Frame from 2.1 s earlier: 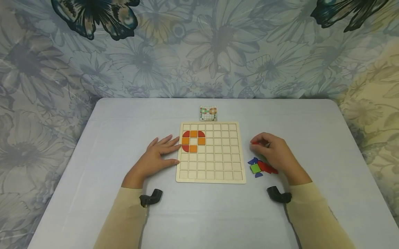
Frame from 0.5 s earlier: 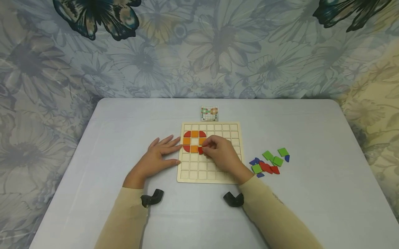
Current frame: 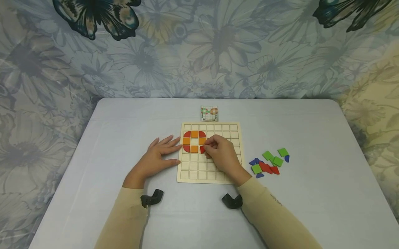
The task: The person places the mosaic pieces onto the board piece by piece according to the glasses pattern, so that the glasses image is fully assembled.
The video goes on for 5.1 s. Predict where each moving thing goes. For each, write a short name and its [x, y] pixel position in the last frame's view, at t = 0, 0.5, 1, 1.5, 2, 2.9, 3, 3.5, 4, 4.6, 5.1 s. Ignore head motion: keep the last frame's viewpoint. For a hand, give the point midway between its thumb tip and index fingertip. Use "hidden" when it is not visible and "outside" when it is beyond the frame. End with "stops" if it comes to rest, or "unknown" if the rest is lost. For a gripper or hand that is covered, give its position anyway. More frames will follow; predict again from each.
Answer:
right hand: [209, 147] [209, 147] [208, 147] [212, 139] [233, 131] [294, 135] [298, 136] [287, 147] [289, 152] [290, 152] [290, 147]

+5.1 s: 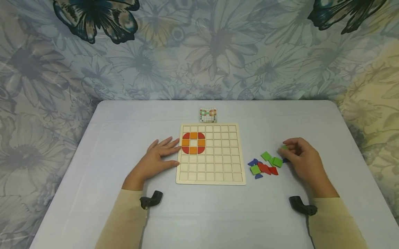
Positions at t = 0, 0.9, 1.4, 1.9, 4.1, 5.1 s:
green square tile: [284, 148] [250, 148] [234, 141] [230, 134] [225, 135] [225, 135]
right hand: [288, 147] [258, 145] [242, 138] [237, 130] [232, 129] [266, 135]

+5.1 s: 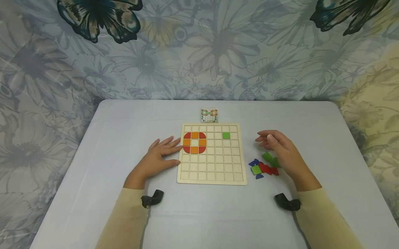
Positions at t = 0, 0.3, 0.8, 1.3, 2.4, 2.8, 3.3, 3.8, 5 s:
red quarter-circle tile: [262, 166] [262, 166] [262, 166] [259, 160] [256, 153] [241, 148] [226, 137] [219, 134] [219, 136]
right hand: [268, 136] [273, 144] [264, 164] [266, 161] [261, 152] [248, 146] [233, 136] [226, 133] [227, 124]

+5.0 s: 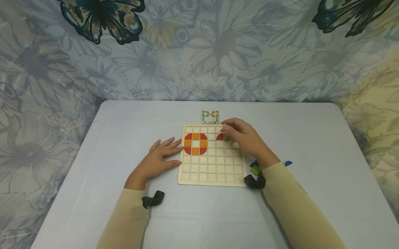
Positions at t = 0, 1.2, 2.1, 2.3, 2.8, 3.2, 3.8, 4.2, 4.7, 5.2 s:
green square tile: hidden [282, 167] [281, 165] [283, 163] [281, 156] [265, 156] [234, 153] [218, 146] [212, 143] [212, 144]
right hand: [228, 126] [294, 142] [283, 163] [282, 162] [283, 155] [270, 155] [241, 152] [225, 145] [219, 142] [219, 141]

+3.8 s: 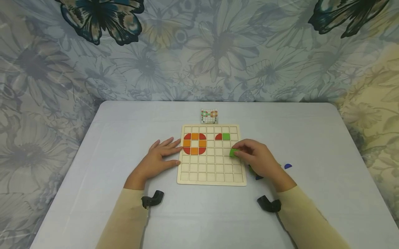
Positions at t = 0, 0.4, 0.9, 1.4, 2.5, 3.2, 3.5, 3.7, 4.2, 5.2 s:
green square tile: [233, 153] [216, 146] [211, 143] stops
right hand: [240, 152] [224, 145] [218, 141] [218, 141] [243, 130] [272, 141] [263, 154] [258, 165] stops

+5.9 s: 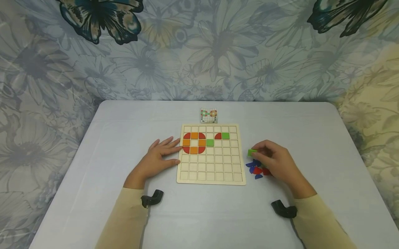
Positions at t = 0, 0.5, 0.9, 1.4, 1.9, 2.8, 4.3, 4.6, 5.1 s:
green square tile: [252, 153] [230, 147] [220, 142] stops
green square tile: [266, 161] [266, 161] [266, 161] [266, 161] [266, 161] [266, 161] [267, 159] [271, 154] [259, 150]
right hand: [258, 153] [237, 145] [228, 140] [226, 140] [227, 134] [280, 134] [273, 160] [275, 156] [265, 150]

